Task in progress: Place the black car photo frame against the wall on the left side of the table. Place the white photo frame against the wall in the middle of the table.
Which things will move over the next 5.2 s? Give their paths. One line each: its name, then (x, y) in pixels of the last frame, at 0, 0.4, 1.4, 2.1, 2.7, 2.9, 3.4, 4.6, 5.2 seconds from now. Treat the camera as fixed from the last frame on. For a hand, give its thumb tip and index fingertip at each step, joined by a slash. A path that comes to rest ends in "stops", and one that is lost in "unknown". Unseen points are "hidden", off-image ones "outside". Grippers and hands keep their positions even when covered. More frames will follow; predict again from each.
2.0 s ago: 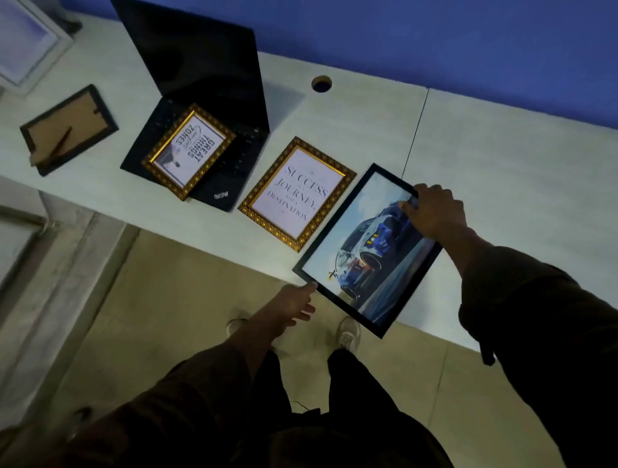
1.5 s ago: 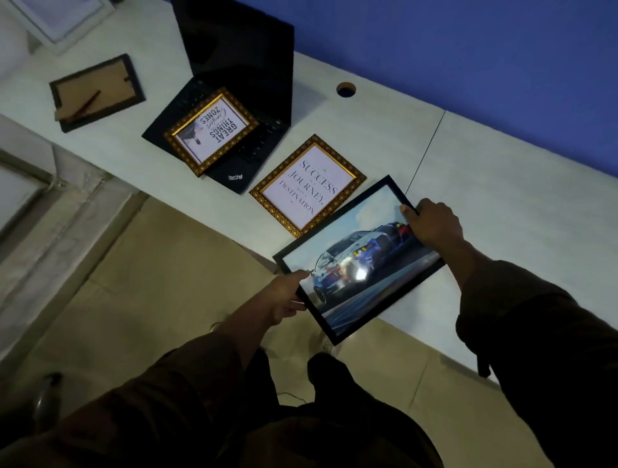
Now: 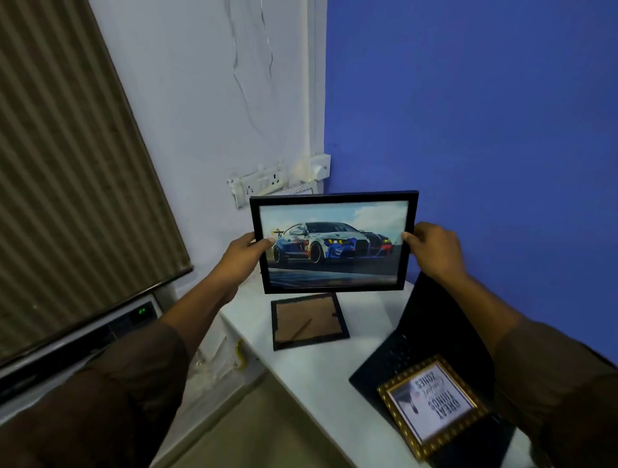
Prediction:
black car photo frame: (334, 243) (345, 212) (386, 245) (390, 252) (387, 243) stops
white patterned photo frame: (295, 191) (295, 191) (295, 191) (295, 191) (295, 191) (295, 191) (295, 191) (276, 182) (274, 190)
left hand: (272, 238)/(274, 235) (298, 198)/(298, 191) (356, 225)/(356, 228) (363, 231)/(359, 232) (341, 239)/(330, 245) (321, 247)/(307, 253) (272, 242)/(263, 250) (272, 252)/(276, 250) (289, 225)/(291, 224)
right hand: (405, 233)/(411, 244) (403, 210)/(408, 220) (407, 248)/(422, 252) (408, 250)/(427, 261) (402, 241)/(424, 243) (377, 235)/(391, 231) (320, 224)/(331, 219) (323, 223)/(327, 224) (386, 229)/(385, 226)

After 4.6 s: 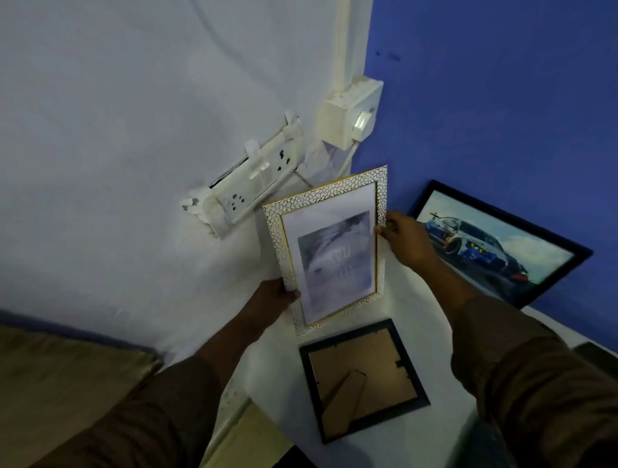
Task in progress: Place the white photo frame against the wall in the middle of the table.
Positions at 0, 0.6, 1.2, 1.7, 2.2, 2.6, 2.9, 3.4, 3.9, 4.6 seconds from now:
white patterned photo frame: (332, 253) (398, 325) outside outside outside outside outside outside outside outside
left hand: (297, 294)/(301, 286) (382, 368)/(380, 352) outside unknown
right hand: (377, 227)/(380, 222) (607, 337)/(589, 316) outside unknown

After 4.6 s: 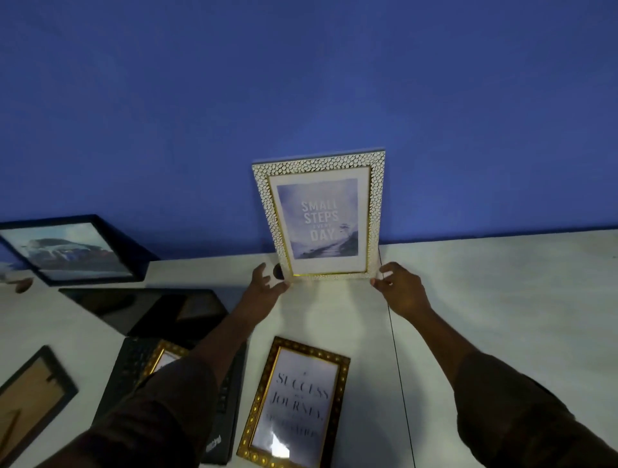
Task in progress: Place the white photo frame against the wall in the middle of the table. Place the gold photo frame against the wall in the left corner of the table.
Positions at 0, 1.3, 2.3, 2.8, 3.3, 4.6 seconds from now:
white patterned photo frame: (323, 218) (311, 233) stops
gold 'Success' photo frame: (295, 405) (286, 411) outside outside outside outside
left hand: (288, 283)/(266, 267) (224, 450)/(227, 439) outside outside outside outside
right hand: (371, 280)/(380, 275) (329, 439)/(324, 440) (7, 450)/outside outside outside outside

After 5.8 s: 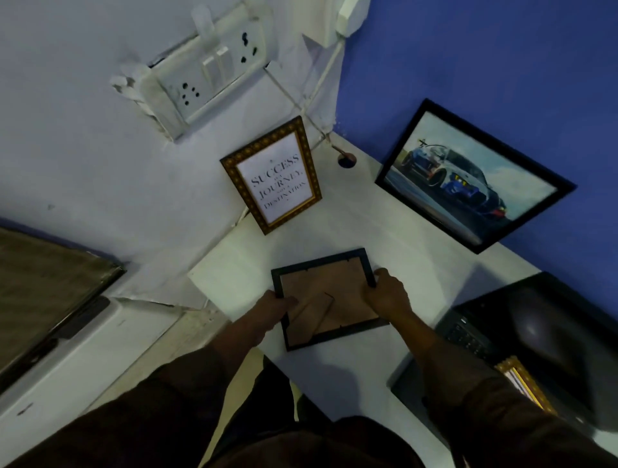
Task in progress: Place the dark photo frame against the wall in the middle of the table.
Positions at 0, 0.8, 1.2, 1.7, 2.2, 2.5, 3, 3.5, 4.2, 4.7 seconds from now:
dark 'Stay Focused' photo frame: (328, 298) (327, 264) (335, 314) outside outside outside outside outside outside outside
left hand: (300, 300)/(292, 301) (321, 329)/(300, 281) (284, 345)/(291, 312) outside outside outside outside outside outside outside
right hand: (364, 289)/(375, 275) (362, 247)/(364, 257) (419, 255)/(393, 269) outside outside outside outside outside outside outside

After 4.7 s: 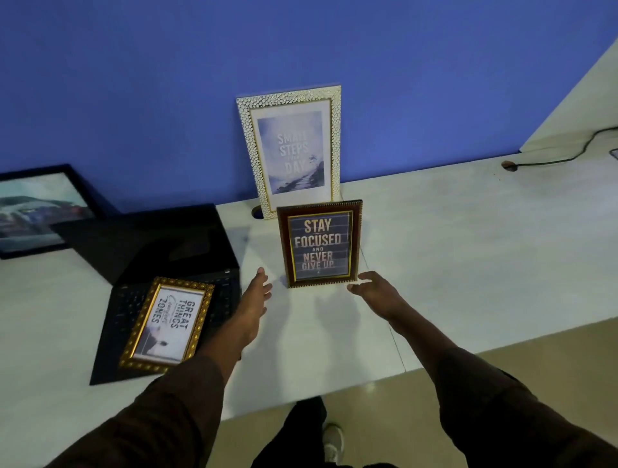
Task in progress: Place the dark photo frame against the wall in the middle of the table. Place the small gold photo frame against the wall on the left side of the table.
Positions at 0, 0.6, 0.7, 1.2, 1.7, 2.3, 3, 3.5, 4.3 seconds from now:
small gold 'Great Things' photo frame: (169, 324) (169, 324) (169, 324) (181, 323) (174, 324) (84, 344) outside outside (3, 320)
left hand: (261, 269)/(268, 277) (133, 346)/(148, 341) (119, 353)/(137, 351) (124, 323)/(132, 329) (120, 333)/(130, 340) outside outside outside outside
right hand: (349, 283)/(357, 278) (233, 329)/(242, 319) (217, 336)/(228, 327) (184, 322)/(189, 325) (167, 318)/(163, 312) (48, 321)/(46, 316) outside outside outside

